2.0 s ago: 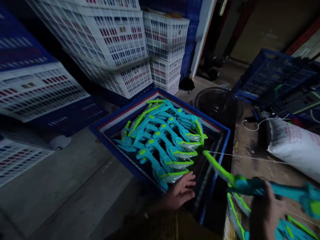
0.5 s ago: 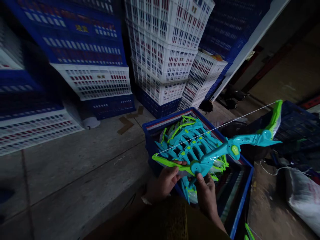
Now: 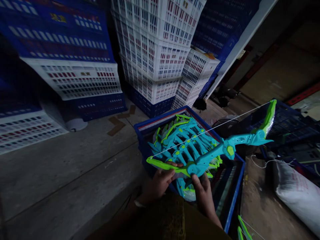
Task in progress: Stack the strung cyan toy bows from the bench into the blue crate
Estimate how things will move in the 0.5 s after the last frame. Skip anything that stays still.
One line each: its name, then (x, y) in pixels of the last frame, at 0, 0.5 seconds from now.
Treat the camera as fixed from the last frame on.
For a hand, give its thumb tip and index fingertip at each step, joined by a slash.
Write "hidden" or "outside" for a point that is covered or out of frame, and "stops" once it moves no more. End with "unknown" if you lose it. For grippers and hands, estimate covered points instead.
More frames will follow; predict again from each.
cyan and green toy bow: (229, 147) (224, 141)
left hand: (174, 168)/(175, 164) (172, 162)/(174, 155)

